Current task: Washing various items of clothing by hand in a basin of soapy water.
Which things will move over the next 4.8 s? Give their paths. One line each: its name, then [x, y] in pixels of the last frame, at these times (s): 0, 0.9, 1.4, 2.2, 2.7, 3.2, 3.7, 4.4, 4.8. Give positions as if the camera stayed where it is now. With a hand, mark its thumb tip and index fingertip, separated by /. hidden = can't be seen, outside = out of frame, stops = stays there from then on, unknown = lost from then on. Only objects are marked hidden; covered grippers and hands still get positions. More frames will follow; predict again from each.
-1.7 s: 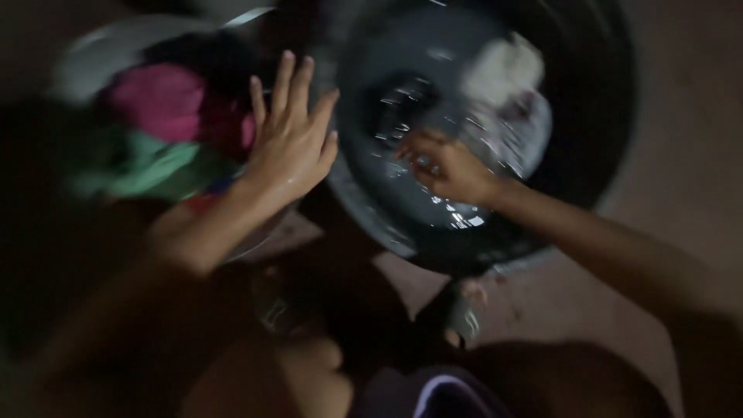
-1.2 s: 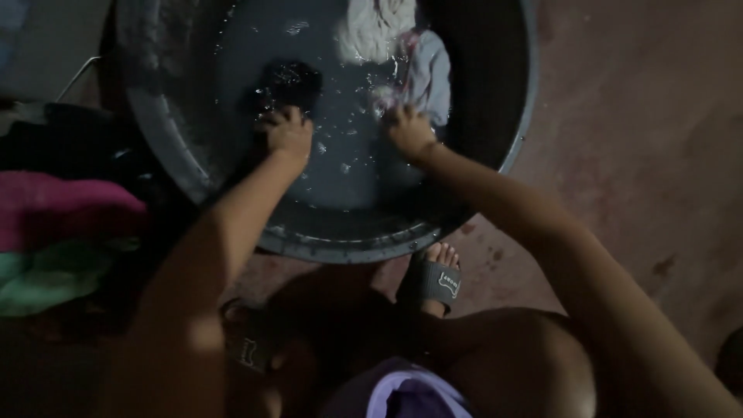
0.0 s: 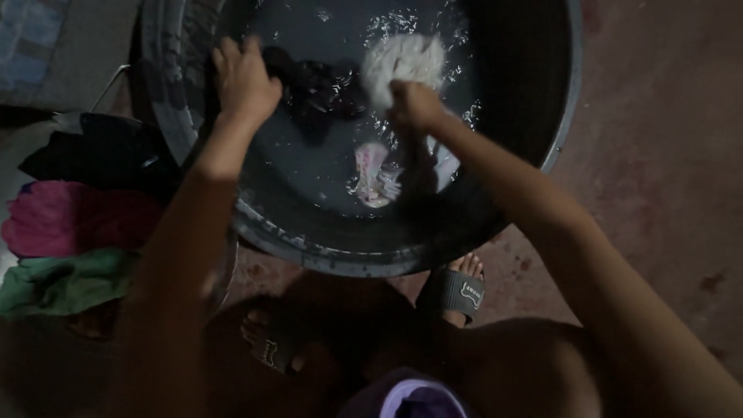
white garment: [402, 66] [385, 67] [361, 58] [425, 99] [409, 124] [328, 117] [337, 138] [328, 133] [320, 108]
left hand: [276, 75]/[257, 45] [311, 66]/[322, 46] [247, 5]/[243, 26] [345, 168]/[339, 132] [346, 149]/outside [326, 175]/[303, 113] [305, 166]/[304, 116] [331, 170]/[323, 134] [300, 136]/[272, 70]
right hand: [393, 106]/[393, 94] [428, 54]/[430, 34] [463, 86]/[479, 72] [534, 27]/[535, 19] [483, 93]/[462, 75] [366, 149]/[341, 112] [388, 127]/[379, 110] [357, 153]/[341, 130] [412, 68]/[407, 58]

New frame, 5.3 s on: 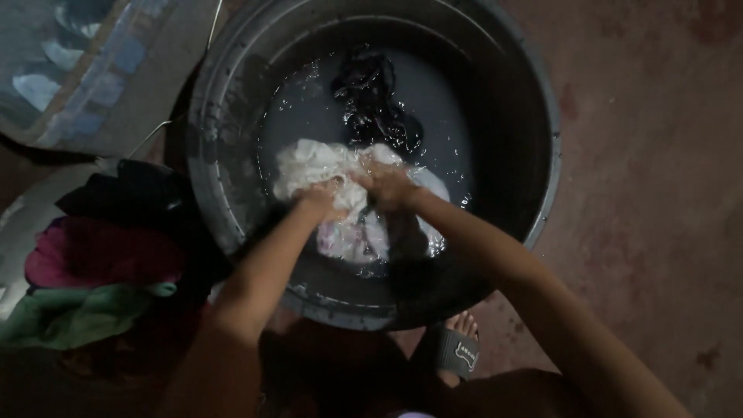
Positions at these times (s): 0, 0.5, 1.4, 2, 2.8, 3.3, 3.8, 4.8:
white garment: [333, 172] [365, 155] [373, 127] [398, 130] [414, 160] [390, 167] [399, 186] hidden
left hand: [346, 218]/[335, 183] [375, 177]/[365, 93] [334, 148]/[317, 109] [387, 152]/[369, 117] [412, 179]/[394, 146] [362, 143]/[375, 150] [427, 222]/[426, 222] [437, 233]/[426, 231]
right hand: [381, 197]/[357, 167] [418, 134]/[415, 117] [415, 147]/[420, 111] [421, 122]/[414, 116] [424, 136]/[420, 132] [384, 171]/[387, 162] [381, 156]/[398, 175] [354, 191]/[365, 192]

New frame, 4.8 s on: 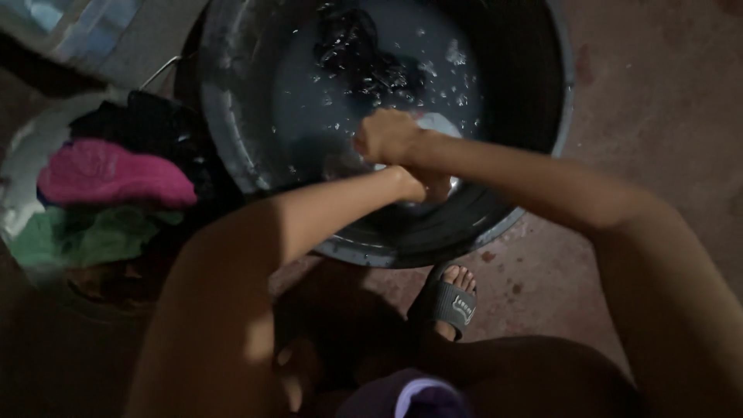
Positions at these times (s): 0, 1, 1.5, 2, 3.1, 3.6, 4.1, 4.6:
white garment: hidden [27, 235] [78, 212] stops
black garment: [366, 56] [366, 56] [366, 56] [358, 128] [381, 61] [314, 96] [410, 87] [395, 100]
left hand: [439, 196]/[428, 194] [106, 216]/[77, 200] [298, 177]/[308, 156] [327, 161]/[357, 119] unknown
right hand: [361, 143]/[371, 146] [161, 237]/[101, 225] [410, 115]/[423, 107] [371, 189]/[358, 169] [474, 82]/[487, 42] [396, 113]/[399, 109] [465, 96]/[457, 66] [457, 105]/[456, 90]

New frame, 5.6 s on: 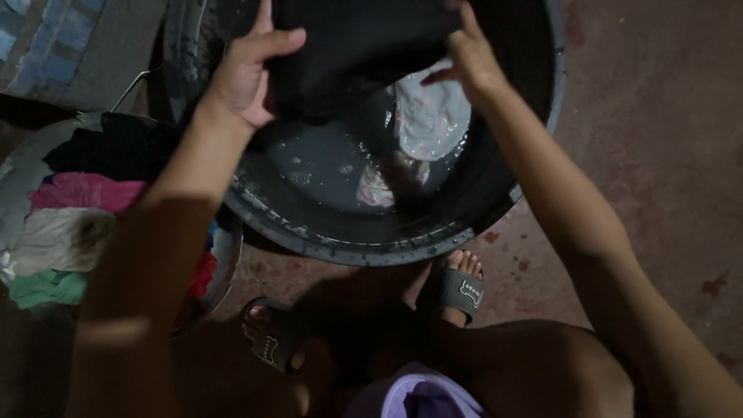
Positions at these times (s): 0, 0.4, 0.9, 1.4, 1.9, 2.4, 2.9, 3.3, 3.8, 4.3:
black garment: [354, 49] [359, 74] [349, 75] [359, 102] [369, 102] [376, 94] [348, 81] [333, 74] [345, 93] [343, 100]
left hand: [301, 47]/outside [327, 57]/outside [314, 69]/[339, 8] [335, 55]/[325, 1] [307, 64]/[318, 58] [304, 75]/[336, 85] [326, 70]/[324, 46] [346, 85]/[296, 42] [300, 92]/[277, 29] [254, 82]/[210, 33]
right hand: [448, 31]/[448, 6] [417, 55]/[392, 77] [382, 99]/[387, 89] [376, 96]/[359, 92] [408, 69]/[380, 75] [448, 69]/[435, 65] [396, 85]/[378, 108] [361, 120]/[368, 96] [407, 113]/[400, 113] [461, 75]/[463, 81]

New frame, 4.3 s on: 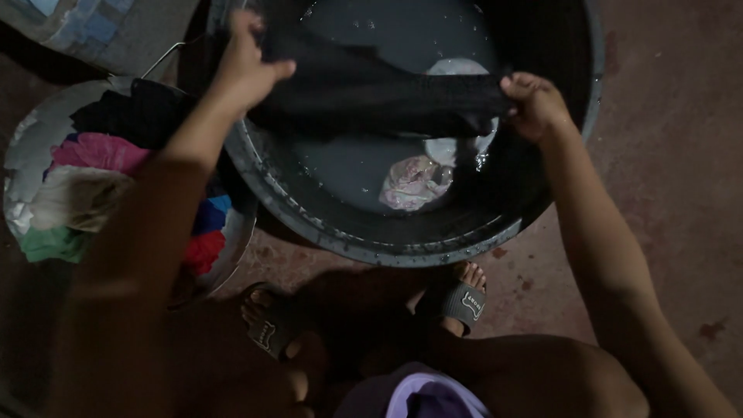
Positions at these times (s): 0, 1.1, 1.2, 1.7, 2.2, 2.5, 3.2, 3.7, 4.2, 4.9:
black garment: [377, 95] [359, 88] [353, 103] [359, 119] [342, 110] [355, 112] [373, 136] [400, 126] [375, 116] [385, 109]
left hand: [292, 65]/[255, 8] [320, 93]/[316, 80] [306, 96]/[298, 95] [331, 113]/[344, 117] [354, 109]/[310, 95] [334, 103]/[311, 111] [357, 119]/[372, 121] [368, 147]/[347, 115] [350, 96]/[341, 101] [353, 93]/[369, 83]
right hand: [498, 86]/[499, 93] [379, 61]/[397, 53] [379, 68]/[382, 71] [353, 98]/[354, 100] [354, 89]/[351, 63] [365, 81]/[382, 84] [360, 116]/[362, 118] [371, 156]/[341, 121] [387, 123]/[380, 86] [388, 70]/[384, 80]

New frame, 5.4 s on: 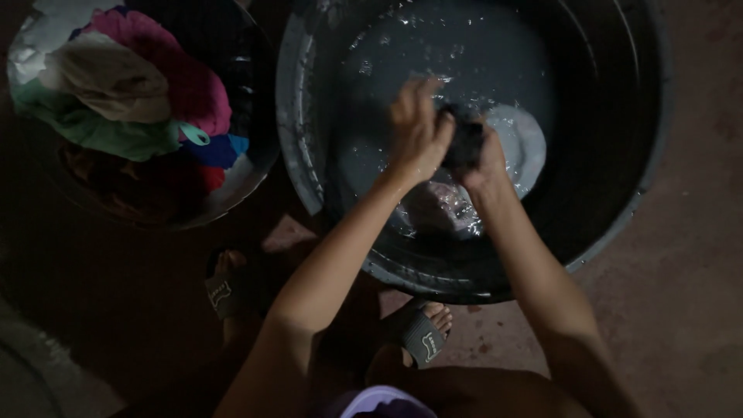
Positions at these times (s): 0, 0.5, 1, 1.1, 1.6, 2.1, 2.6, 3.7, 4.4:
black garment: [462, 139] [424, 156] [472, 170] [488, 191] [477, 165] hidden hidden [131, 118] [222, 174]
left hand: [455, 124]/[454, 89] [422, 121]/[433, 129] [490, 162]/[490, 155] [509, 180]/[504, 179] [487, 221]/[471, 218] [475, 166]/[477, 156] [466, 177]/[459, 169] [126, 115]/[73, 87] [212, 191]/[205, 188]
right hand: [471, 115]/[456, 113] [439, 138]/[439, 138] [484, 110]/[469, 126] [477, 109]/[472, 133] [424, 123]/[408, 127] [406, 111]/[406, 107] [401, 109]/[402, 105] [162, 132]/[122, 94] [246, 185]/[221, 176]

